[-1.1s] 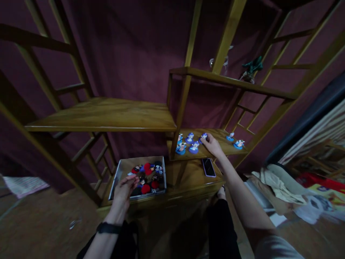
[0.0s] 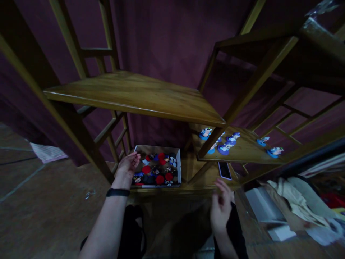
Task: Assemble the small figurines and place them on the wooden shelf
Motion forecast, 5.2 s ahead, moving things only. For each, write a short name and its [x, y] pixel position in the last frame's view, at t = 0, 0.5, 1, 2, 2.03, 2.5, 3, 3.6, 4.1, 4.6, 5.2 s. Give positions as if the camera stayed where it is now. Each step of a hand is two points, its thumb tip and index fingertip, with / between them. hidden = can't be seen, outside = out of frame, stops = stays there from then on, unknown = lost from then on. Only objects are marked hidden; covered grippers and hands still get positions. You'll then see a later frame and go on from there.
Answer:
round purple base: hidden hidden [156, 159] [156, 161] [155, 162] [143, 155] [144, 153] [155, 157] [161, 161] stops
purple and white cow figure: [172, 161] [172, 161] [172, 161] [172, 161] [172, 161] [172, 161] [170, 158] [167, 154] [165, 154] stops
left hand: [137, 157]/[136, 154] [139, 156]/[139, 151] [139, 154]/[138, 150] [150, 157]/[148, 153] [152, 158]/[150, 154] [143, 157]/[141, 154] [143, 156]/[141, 152] [152, 159]/[149, 156] [158, 161]/[157, 159] [157, 159]/[155, 160] [157, 159]/[154, 160]
right hand: [218, 192]/[216, 183] [168, 166]/[167, 157] [165, 159]/[162, 158] [158, 160]/[155, 164] [158, 160]/[155, 164] [176, 152]/[173, 152] [171, 162]/[166, 162] [168, 154]/[168, 153] [165, 156]/[167, 153] stops

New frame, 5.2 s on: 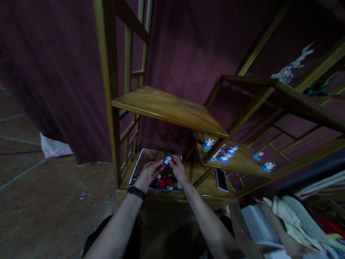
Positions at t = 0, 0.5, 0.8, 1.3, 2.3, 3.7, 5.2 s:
round purple base: [166, 165] [165, 166] [167, 163] [167, 165] [163, 161] [160, 159] [168, 201]
purple and white cow figure: [169, 159] [168, 160] [170, 159] [172, 160] [168, 158] [166, 158] [170, 193]
left hand: [164, 161]/[161, 163] [164, 164]/[161, 163] [166, 163]/[164, 163] [167, 165]/[164, 163] [164, 163]/[162, 161] [162, 162]/[160, 160] [166, 198]/[166, 193]
right hand: [170, 160]/[170, 158] [169, 162]/[169, 160] [169, 163]/[170, 159] [169, 163]/[171, 159] [166, 161]/[167, 157] [165, 161]/[163, 158] [172, 197]/[174, 195]

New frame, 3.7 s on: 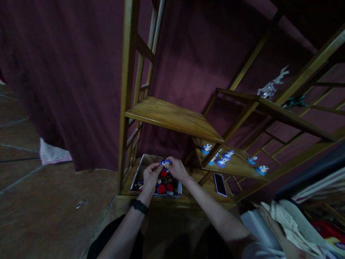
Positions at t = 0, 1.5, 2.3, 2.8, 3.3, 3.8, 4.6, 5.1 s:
round purple base: [162, 164] [170, 205] [177, 210] [176, 210] [177, 207] [176, 208] [180, 209] [178, 207]
purple and white cow figure: [168, 163] [171, 196] [179, 202] [178, 201] [178, 199] [178, 200] [182, 200] [175, 201]
left hand: [164, 167]/[162, 165] [168, 201]/[168, 197] [175, 208]/[175, 204] [174, 207]/[173, 202] [175, 203]/[174, 200] [175, 204]/[175, 200] [177, 208]/[178, 202] [177, 212]/[178, 206]
right hand: [166, 166]/[165, 163] [174, 200]/[175, 198] [183, 208]/[182, 203] [182, 208]/[182, 203] [183, 206]/[180, 201] [182, 208]/[180, 202] [184, 214]/[183, 207] [184, 211]/[183, 203]

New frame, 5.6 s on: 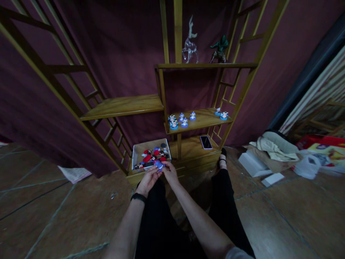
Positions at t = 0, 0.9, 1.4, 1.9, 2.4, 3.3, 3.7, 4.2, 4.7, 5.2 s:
round purple base: [160, 166] [160, 166] [162, 169] [163, 172] [167, 172] [167, 170] [168, 168] [168, 169] [168, 170] [169, 173]
purple and white cow figure: [157, 163] [157, 164] [164, 166] [166, 170] [167, 167] [166, 166] [169, 165] [172, 165] [172, 166] [169, 167]
left hand: [160, 169]/[158, 166] [162, 170]/[160, 166] [165, 173]/[165, 165] [166, 175]/[167, 167] [167, 173]/[168, 167] [165, 172]/[165, 167] [167, 170]/[166, 163] [167, 169]/[167, 166] stops
right hand: [163, 168]/[161, 163] [169, 175]/[168, 169] [167, 168]/[166, 166] [167, 169]/[167, 170] [169, 167]/[169, 168] [167, 169]/[168, 166] [168, 170]/[168, 165] [169, 168]/[170, 166] stops

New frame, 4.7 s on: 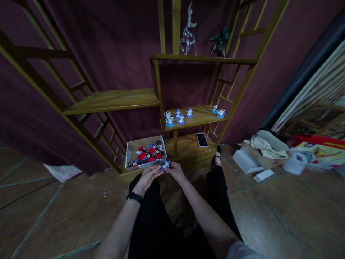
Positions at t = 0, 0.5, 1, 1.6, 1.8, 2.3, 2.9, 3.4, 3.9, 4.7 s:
round purple base: [163, 168] [164, 171] [161, 169] [169, 167] [171, 167] [171, 164] [172, 167] [175, 161] [176, 161] [174, 164]
purple and white cow figure: [167, 164] [164, 166] [161, 163] [167, 162] [170, 162] [171, 159] [170, 163] [176, 156] [176, 156] [174, 159]
left hand: [161, 169]/[161, 167] [162, 170]/[162, 167] [160, 168]/[159, 164] [167, 167]/[165, 164] [170, 167]/[168, 163] [172, 164]/[170, 161] [171, 166]/[170, 163] [173, 160]/[173, 158] [174, 161]/[173, 158] [171, 163]/[171, 161]
right hand: [164, 168]/[164, 166] [163, 169]/[164, 166] [163, 165]/[164, 164] [172, 165]/[171, 162] [172, 165]/[172, 163] [173, 162]/[173, 160] [173, 164]/[173, 163] [178, 159]/[178, 158] [178, 158]/[178, 156] [175, 163]/[175, 159]

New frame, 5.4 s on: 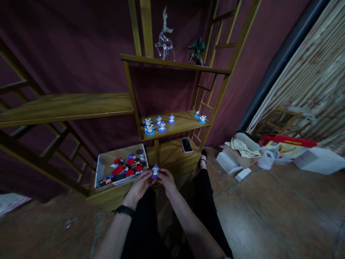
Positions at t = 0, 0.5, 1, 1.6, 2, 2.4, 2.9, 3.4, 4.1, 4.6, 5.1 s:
purple and white cow figure: [155, 170] [154, 169] [156, 171] [154, 174] [154, 172] [154, 173] [154, 171] [156, 171] [155, 170] [153, 169] [148, 172]

